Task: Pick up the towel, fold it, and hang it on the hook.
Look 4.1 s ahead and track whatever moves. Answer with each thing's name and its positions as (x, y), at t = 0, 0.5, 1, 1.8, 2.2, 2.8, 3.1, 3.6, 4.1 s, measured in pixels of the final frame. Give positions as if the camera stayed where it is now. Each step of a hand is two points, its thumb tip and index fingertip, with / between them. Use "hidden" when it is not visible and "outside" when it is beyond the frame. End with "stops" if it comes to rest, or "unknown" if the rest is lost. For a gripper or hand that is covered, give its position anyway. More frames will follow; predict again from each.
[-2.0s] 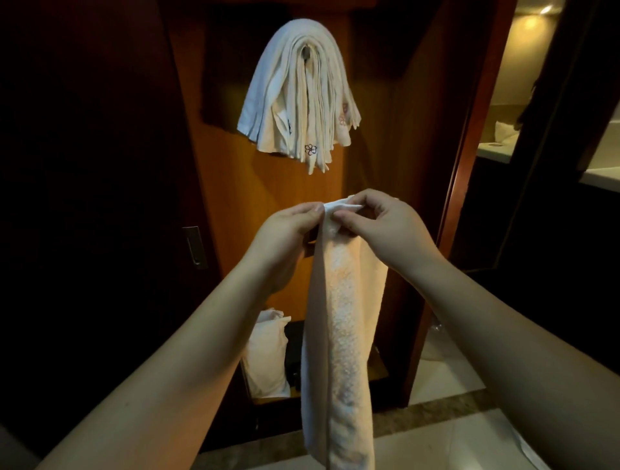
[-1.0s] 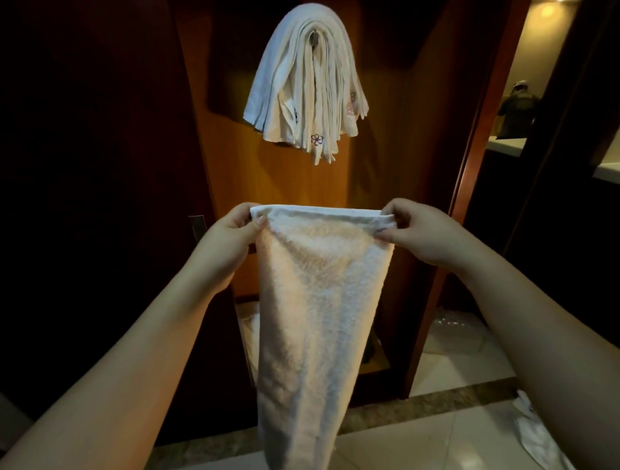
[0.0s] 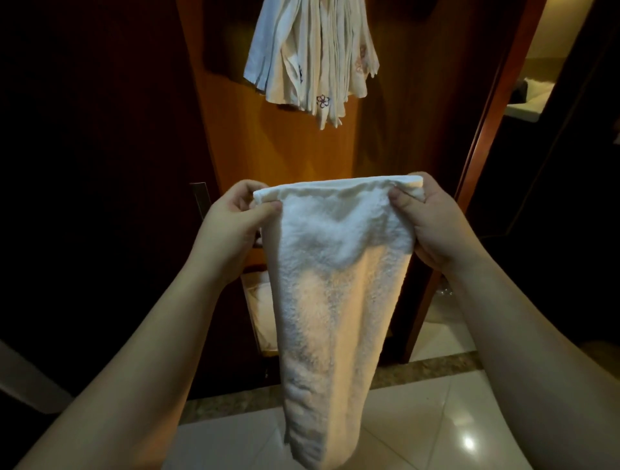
white hand towel: (334, 305) (343, 332) (350, 339) (348, 349) (348, 336) (357, 309) (350, 311) (343, 265) (358, 252)
left hand: (278, 202)/(275, 195) (294, 249)/(295, 251) (340, 269)/(338, 267) (345, 261)/(351, 259) (332, 234)/(367, 262) (346, 214)/(342, 196) (358, 189)/(357, 185) (343, 116)/(340, 114) (367, 98)/(362, 91)
right hand: (386, 185)/(389, 182) (381, 236)/(371, 242) (366, 259)/(353, 253) (347, 262)/(344, 226) (349, 264)/(352, 218) (359, 181)/(349, 166) (382, 169)/(370, 178) (358, 230)/(376, 214) (376, 211)/(375, 222)

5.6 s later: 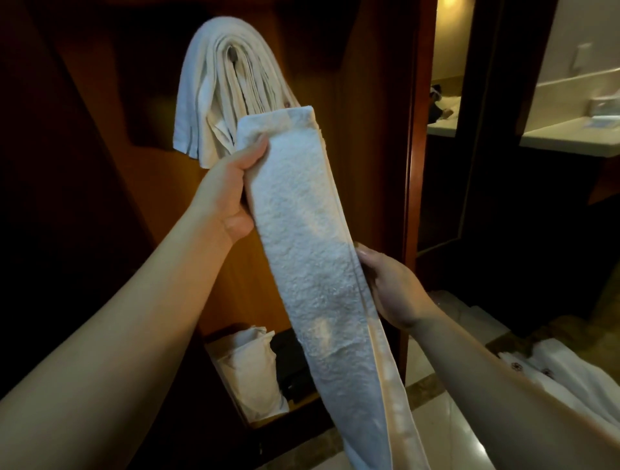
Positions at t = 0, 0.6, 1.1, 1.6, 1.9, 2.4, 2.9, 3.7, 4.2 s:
white hand towel: (320, 296) (301, 256) (299, 254) (299, 261) (301, 267) (287, 272) (313, 281) (304, 264) (332, 287)
left hand: (273, 142)/(280, 147) (259, 107)/(266, 116) (271, 101)/(273, 108) (261, 111)/(262, 116) (262, 111)/(265, 119) (264, 125)/(266, 127) (270, 134)/(275, 142) (260, 109)/(263, 119) (295, 176)/(291, 193)
right hand: (356, 246)/(328, 250) (319, 214)/(321, 197) (307, 223)/(317, 203) (324, 215)/(318, 221) (313, 223)/(319, 213) (308, 234)/(306, 233) (301, 241)/(307, 226) (313, 269)/(310, 267) (335, 208)/(330, 216)

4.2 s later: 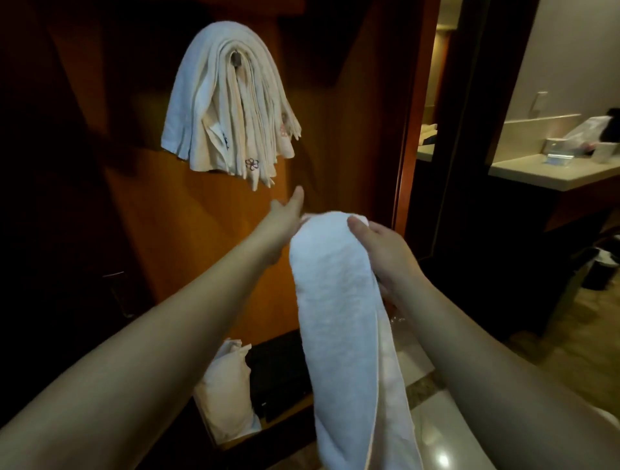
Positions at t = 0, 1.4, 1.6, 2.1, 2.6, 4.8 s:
white hand towel: (339, 300) (333, 254) (332, 259) (327, 253) (326, 264) (326, 300)
left hand: (303, 186)/(293, 203) (319, 261)/(314, 267) (336, 286)/(336, 281) (319, 267)/(309, 269) (303, 277)/(303, 271) (205, 327)/(213, 342)
right hand: (347, 220)/(339, 229) (355, 224)/(354, 229) (349, 225)/(350, 231) (351, 219)/(339, 234) (344, 227)/(340, 246) (403, 260)/(396, 255)

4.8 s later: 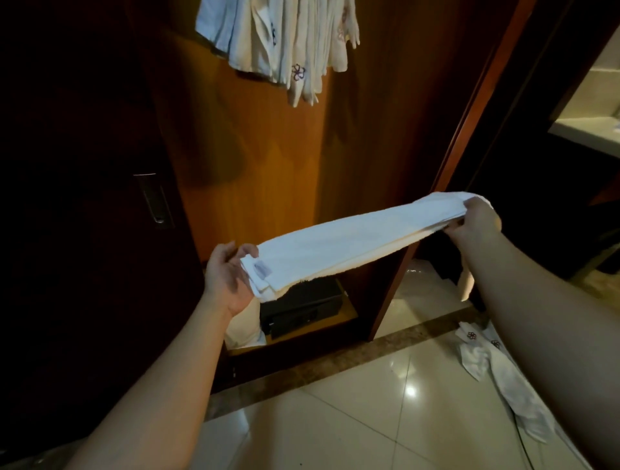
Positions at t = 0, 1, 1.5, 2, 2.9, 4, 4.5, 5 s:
white hand towel: (373, 235) (357, 247) (383, 221) (425, 168) (554, 113) (308, 17) outside outside
left hand: (245, 243)/(254, 258) (250, 277)/(247, 259) (265, 308)/(263, 297) (360, 223)/(390, 241) (414, 161)/(414, 167) (254, 41)/(268, 47) outside outside
right hand: (461, 207)/(454, 200) (426, 219)/(409, 227) (420, 190)/(413, 196) (407, 136)/(396, 156) (513, 74)/(493, 122) (375, 44)/(374, 51) outside outside

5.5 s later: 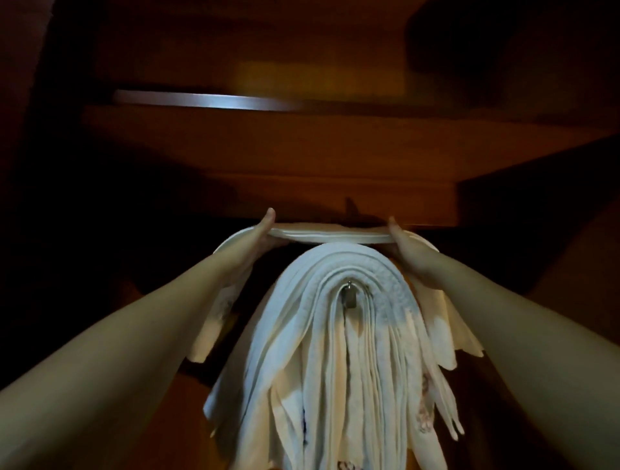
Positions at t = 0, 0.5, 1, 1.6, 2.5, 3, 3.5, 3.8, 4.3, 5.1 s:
white hand towel: (331, 233) (330, 242) (324, 247) (305, 255) hidden hidden hidden hidden hidden hidden
left hand: (276, 210)/(292, 238) (280, 235)/(294, 255) (256, 265)/(275, 281) (196, 381)/(215, 398) unknown
right hand: (385, 216)/(366, 235) (381, 237)/(356, 255) (411, 265)/(384, 289) (443, 382)/(430, 398) unknown

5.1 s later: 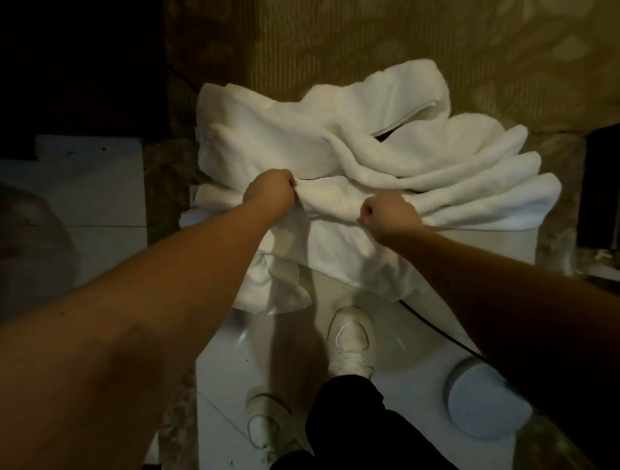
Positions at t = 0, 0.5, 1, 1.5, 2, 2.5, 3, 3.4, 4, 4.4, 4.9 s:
white towel with flower emblem: (339, 197) (348, 260) hidden hidden hidden hidden hidden hidden hidden hidden hidden
left hand: (289, 187)/(291, 185) (276, 251)/(274, 251) unknown
right hand: (359, 213)/(365, 217) (411, 255)/(422, 260) unknown

